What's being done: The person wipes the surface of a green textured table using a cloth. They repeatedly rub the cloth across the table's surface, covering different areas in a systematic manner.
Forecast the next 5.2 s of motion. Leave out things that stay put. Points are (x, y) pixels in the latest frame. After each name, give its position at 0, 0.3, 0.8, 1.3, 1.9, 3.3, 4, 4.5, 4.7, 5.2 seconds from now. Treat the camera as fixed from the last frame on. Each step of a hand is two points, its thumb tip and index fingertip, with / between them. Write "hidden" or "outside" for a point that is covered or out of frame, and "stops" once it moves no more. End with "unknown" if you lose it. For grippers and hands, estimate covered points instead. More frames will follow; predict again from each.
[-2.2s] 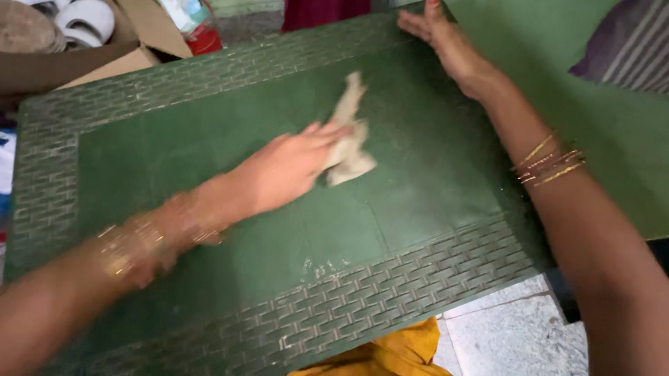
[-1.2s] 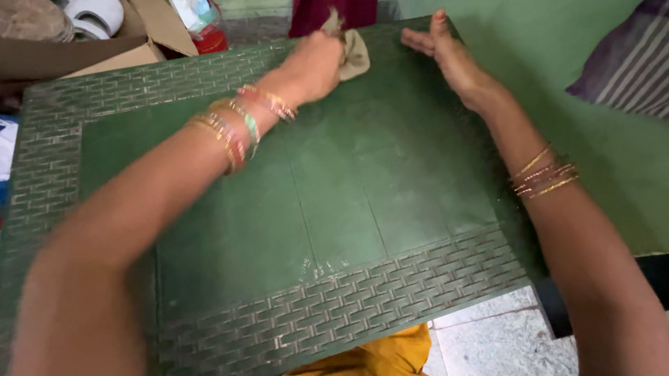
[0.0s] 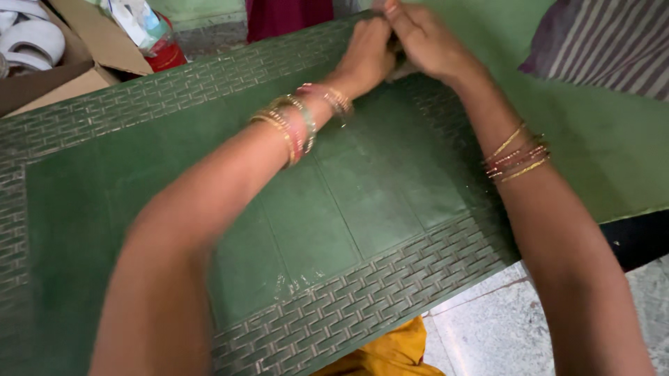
beige cleaning cloth: (399, 65) (395, 49) (456, 142) outside (131, 163) (413, 20) outside outside (66, 90) (23, 124)
left hand: (395, 48)/(393, 29) (371, 93)/(366, 37) (108, 95)/(99, 82) (57, 135)/(48, 106) (19, 121)/(40, 111) outside outside outside outside outside
right hand: (394, 5)/(373, 12) (374, 73)/(364, 31) (465, 195)/(445, 162) outside (213, 198)/(175, 205) (413, 33)/(408, 23) (3, 258)/outside (62, 211)/outside (96, 120)/(91, 114) (386, 42)/(391, 27)

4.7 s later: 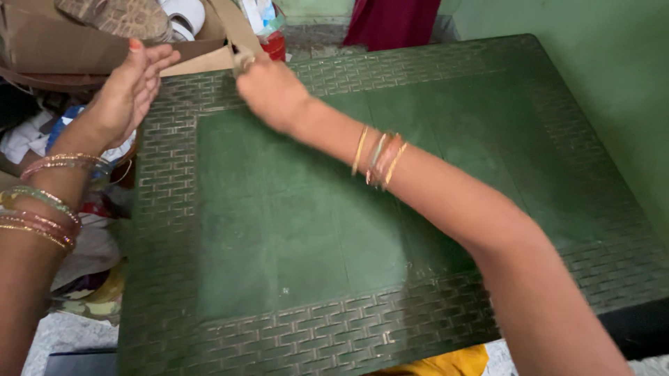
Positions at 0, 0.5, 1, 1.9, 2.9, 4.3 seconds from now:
beige cleaning cloth: (244, 59) (210, 81) (172, 106) (360, 88) (419, 144) (332, 252)
left hand: (131, 43)/(171, 48) (199, 85)/(191, 65) (157, 59)/(181, 58) (202, 83)/(192, 67) (203, 87)/(199, 78) (208, 90)/(201, 74)
right hand: (257, 89)/(253, 83) (517, 66)/(525, 52) (191, 146)/(188, 142) (358, 141)/(356, 141) (419, 224)/(414, 189) (396, 300)/(346, 283)

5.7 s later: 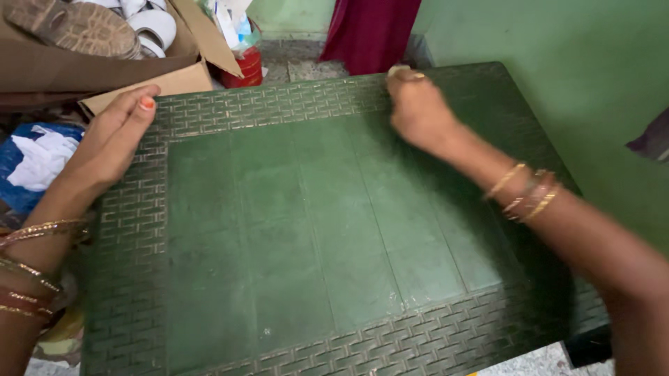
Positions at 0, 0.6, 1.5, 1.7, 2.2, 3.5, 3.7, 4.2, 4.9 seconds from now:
beige cleaning cloth: (398, 71) (231, 96) (422, 117) (432, 133) (465, 138) (397, 74) (304, 111) (462, 85) (215, 103)
left hand: (147, 103)/(155, 91) (156, 110)/(155, 92) (359, 123)/(357, 129) (342, 107)/(338, 119) (289, 78)/(275, 84) (243, 67)/(234, 89) (224, 57)/(234, 82) (218, 48)/(224, 62) (173, 34)/(208, 51)
right hand: (404, 102)/(392, 87) (273, 140)/(241, 123) (445, 90)/(448, 98) (463, 115)/(465, 124) (447, 104)/(452, 70) (405, 105)/(403, 97) (258, 134)/(236, 93) (487, 101)/(452, 90) (250, 142)/(205, 145)

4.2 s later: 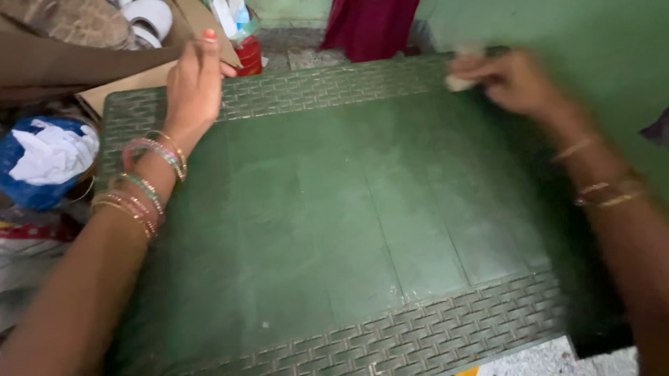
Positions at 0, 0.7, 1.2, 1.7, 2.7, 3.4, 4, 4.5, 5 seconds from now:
beige cleaning cloth: (465, 69) (208, 92) (166, 69) (150, 107) (156, 284) (180, 203) (302, 104) (488, 90) (487, 108)
left hand: (209, 34)/(218, 50) (162, 20)/(201, 37) outside outside (131, 48)/(171, 84) (130, 38)/(165, 86) (159, 81)/(168, 89) (162, 83)/(171, 87) (166, 85)/(175, 86)
right hand: (491, 85)/(455, 75) (245, 132)/(199, 135) (158, 128)/(149, 122) (138, 153)/(138, 146) (156, 367)/(124, 370) (135, 267)/(123, 261) (314, 116)/(298, 96) (486, 74)/(484, 48) (517, 75)/(520, 38)

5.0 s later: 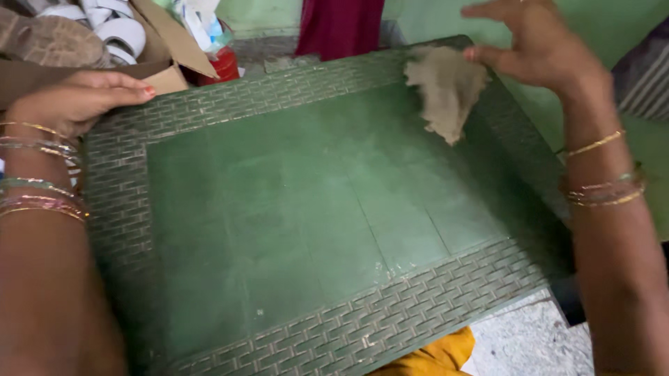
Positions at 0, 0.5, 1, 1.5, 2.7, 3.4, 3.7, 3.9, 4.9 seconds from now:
beige cleaning cloth: (447, 89) (346, 116) (466, 78) (226, 135) (137, 177) (393, 69) (110, 113) (108, 119) (179, 97)
left hand: (142, 95)/(151, 96) (155, 98)/(158, 104) (158, 95)/(159, 102) (128, 67)/(141, 91) (135, 69)/(144, 90) (52, 32)/(93, 48) outside/(66, 35) (13, 34)/(81, 46) (61, 39)/(104, 50)
right hand: (469, 55)/(468, 22) (363, 152)/(322, 124) (468, 69)/(449, 41) (171, 148)/(141, 124) (160, 215)/(102, 208) (348, 96)/(355, 96) (128, 147)/(93, 130) (163, 133)/(114, 127) (161, 128)/(164, 130)

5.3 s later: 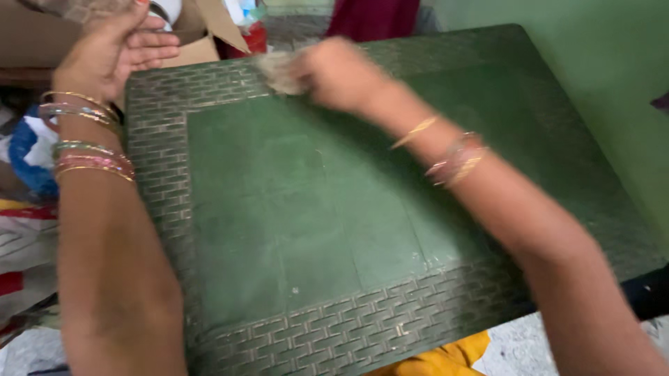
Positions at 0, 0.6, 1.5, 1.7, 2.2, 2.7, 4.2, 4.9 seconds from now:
beige cleaning cloth: (280, 73) (384, 60) (511, 45) (461, 72) (262, 179) hidden hidden (493, 42)
left hand: (137, 4)/(157, 27) (150, 12)/(161, 31) (148, 6)/(169, 33) (144, 5)/(163, 32) (149, 10)/(166, 33) (155, 12)/(168, 28) outside/(159, 22) (143, 5)/(166, 32)
right hand: (317, 90)/(292, 76) (357, 69)/(359, 61) (512, 59)/(522, 54) (436, 59)/(437, 57) (305, 185)/(267, 177) (482, 52)/(486, 48) (194, 95)/(188, 94) (498, 48)/(504, 42)

